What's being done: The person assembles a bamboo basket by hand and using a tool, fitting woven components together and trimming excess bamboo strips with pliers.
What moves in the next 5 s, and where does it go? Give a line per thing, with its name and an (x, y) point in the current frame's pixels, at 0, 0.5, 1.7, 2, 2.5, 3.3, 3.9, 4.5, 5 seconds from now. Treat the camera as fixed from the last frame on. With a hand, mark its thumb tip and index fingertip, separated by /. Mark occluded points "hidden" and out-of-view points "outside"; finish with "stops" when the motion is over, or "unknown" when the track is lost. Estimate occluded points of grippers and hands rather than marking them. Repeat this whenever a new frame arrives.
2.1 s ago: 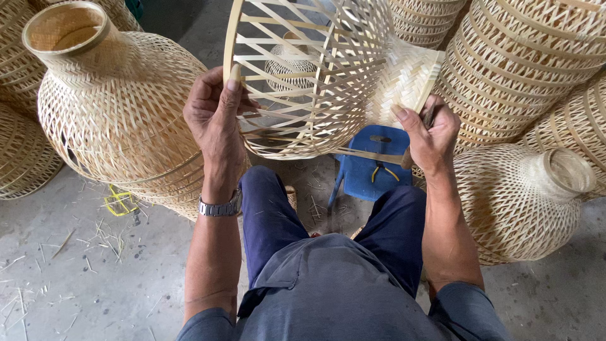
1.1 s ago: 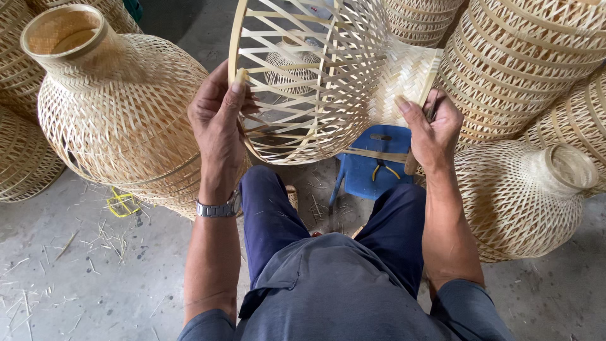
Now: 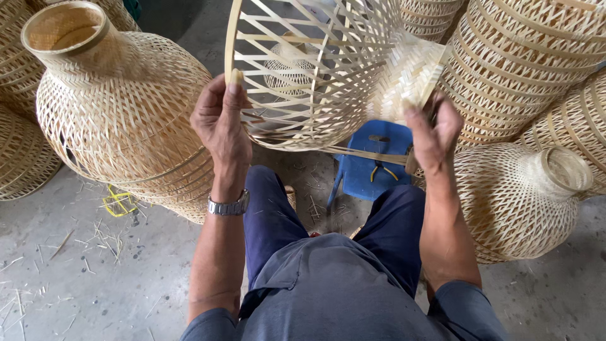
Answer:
woven bamboo basket: (333, 66) (321, 68) (319, 69) (323, 69) (327, 74) (331, 75) (327, 78) (331, 74) (332, 70)
wooden-handled knife: (423, 131) (409, 124) (407, 115) (414, 116) (420, 123) (425, 126) (421, 132) (424, 131) (420, 123)
left hand: (234, 86)/(235, 77) (240, 91)/(240, 89) (226, 99)/(232, 92) (220, 87)/(227, 75) (238, 69)/(233, 63) (234, 68)/(233, 63) (234, 69)/(231, 66) (232, 66)/(229, 60) (232, 64)/(230, 52)
right hand: (405, 104)/(418, 116) (385, 89)/(394, 91) (383, 99)/(390, 101) (388, 104)/(398, 112) (393, 111)/(402, 115) (397, 113)/(417, 124) (393, 121)/(404, 127) (396, 116)/(408, 122) (391, 113)/(405, 118)

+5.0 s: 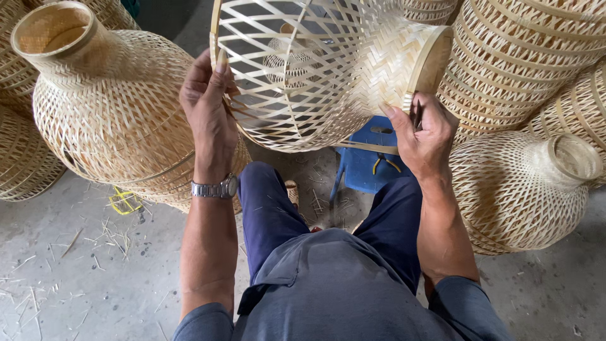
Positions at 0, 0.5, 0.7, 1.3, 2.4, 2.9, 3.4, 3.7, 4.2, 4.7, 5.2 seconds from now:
woven bamboo basket: (324, 64) (320, 58) (319, 65) (335, 64) (322, 67) (313, 67) (305, 59) (304, 56) (307, 53) (309, 47) (327, 56)
wooden-handled knife: (418, 116) hidden hidden hidden hidden hidden (464, 35) (422, 67) (414, 56) (406, 89) (420, 86)
left hand: (220, 62)/(219, 50) (225, 95)/(229, 84) (214, 73)/(217, 62) (214, 83)/(239, 85) (286, 123)/(296, 118) (294, 114)/(291, 113) (238, 109)/(250, 103) (240, 112)/(246, 110) (253, 95)/(244, 85) (217, 87)/(223, 84) (251, 78)/(221, 58)
right hand: (387, 106)/(401, 111) (391, 86)/(401, 99) (385, 97)/(393, 108) (396, 106)/(408, 111) unknown

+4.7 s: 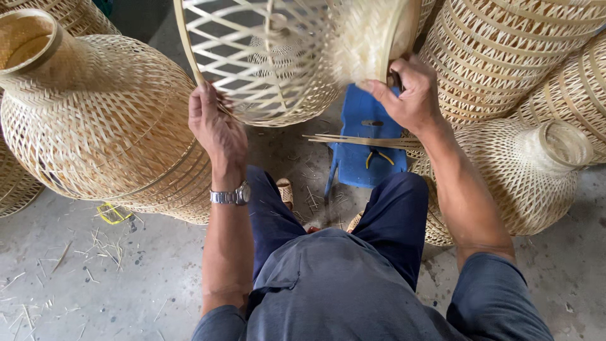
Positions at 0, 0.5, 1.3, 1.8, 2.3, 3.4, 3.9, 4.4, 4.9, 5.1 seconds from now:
woven bamboo basket: (295, 43) (314, 52) (316, 61) (313, 62) (313, 64) (319, 61) (309, 60) (310, 57) (321, 47) (321, 53)
wooden-handled knife: (396, 81) (410, 78) (415, 90) (413, 93) (414, 101) (419, 102) (414, 119) (405, 99) (400, 128) (400, 128)
left hand: (202, 88)/(209, 86) (237, 79)/(205, 59) (279, 96)/(256, 84) (293, 106)/(268, 86) (289, 104)/(252, 81) (200, 82)/(174, 63) (205, 94)/(208, 93) (207, 80)/(220, 77) (227, 97)/(232, 90) (217, 80)/(222, 61)
right hand: (366, 83)/(386, 86) (383, 71)/(396, 88) (383, 81)/(401, 96) (383, 87)/(397, 93) (385, 92)/(400, 96) (388, 91)/(400, 91) (385, 94)/(394, 97) (379, 91)/(391, 95) (387, 90)/(392, 101) (388, 94)/(389, 100)

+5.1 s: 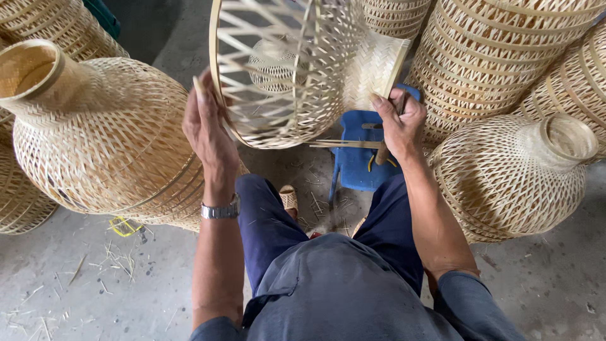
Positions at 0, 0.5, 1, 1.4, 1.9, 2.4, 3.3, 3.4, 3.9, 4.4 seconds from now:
woven bamboo basket: (305, 63) (307, 73) (307, 71) (310, 69) (315, 67) (322, 76) (339, 58) (350, 56) (362, 79) (331, 70)
wooden-handled knife: (390, 131) (398, 126) (399, 126) (405, 124) (397, 144) hidden hidden hidden hidden hidden
left hand: (205, 96)/(209, 78) (216, 105)/(203, 67) (211, 104)/(196, 70) (214, 99)/(209, 76) (231, 109)/(222, 90) (381, 196)/(397, 179) (378, 216)/(401, 200) (380, 213)/(401, 200) (375, 203)/(383, 198) (374, 194)/(383, 189)
right hand: (375, 98)/(378, 103) (377, 107)/(378, 105) (377, 109)/(379, 106) (383, 106)/(383, 107) (391, 104)/(392, 106) (365, 105)/(359, 103) (374, 160)/(368, 158) (372, 160)/(365, 159) (368, 154)/(361, 155) (374, 114)/(367, 116)

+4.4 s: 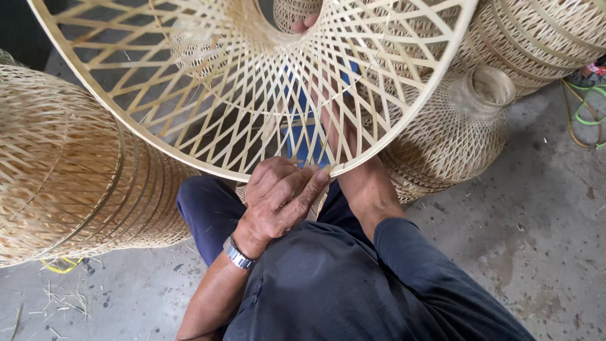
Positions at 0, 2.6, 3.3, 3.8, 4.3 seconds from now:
woven bamboo basket: (265, 43) outside outside stops
wooden-handled knife: hidden outside (257, 156) (298, 193) (315, 186)
left hand: (322, 175)/(327, 170) (228, 184)/(216, 174) (220, 178)/(209, 171) (196, 189)/(185, 185) (166, 224)/(180, 220)
right hand: (319, 86)/(312, 88) outside (220, 112)/(219, 117) (283, 166)/(277, 166) (297, 161)/(290, 166)

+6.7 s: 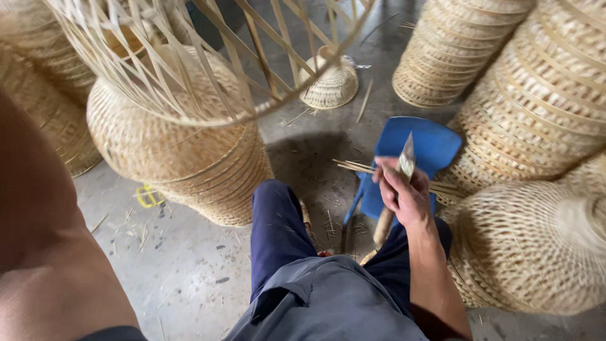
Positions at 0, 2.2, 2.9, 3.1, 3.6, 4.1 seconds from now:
woven bamboo basket: (204, 38) (384, 116) (406, 109) (402, 114) (353, 104) (318, 111)
wooden-handled knife: (396, 189) (506, 110) (507, 175) (493, 179) (395, 229) (365, 250)
right hand: (390, 171)/(379, 165) (463, 94)/(485, 90) (471, 145)/(496, 147) (463, 151)/(482, 154) (404, 196)/(398, 196) (364, 235)/(361, 228)

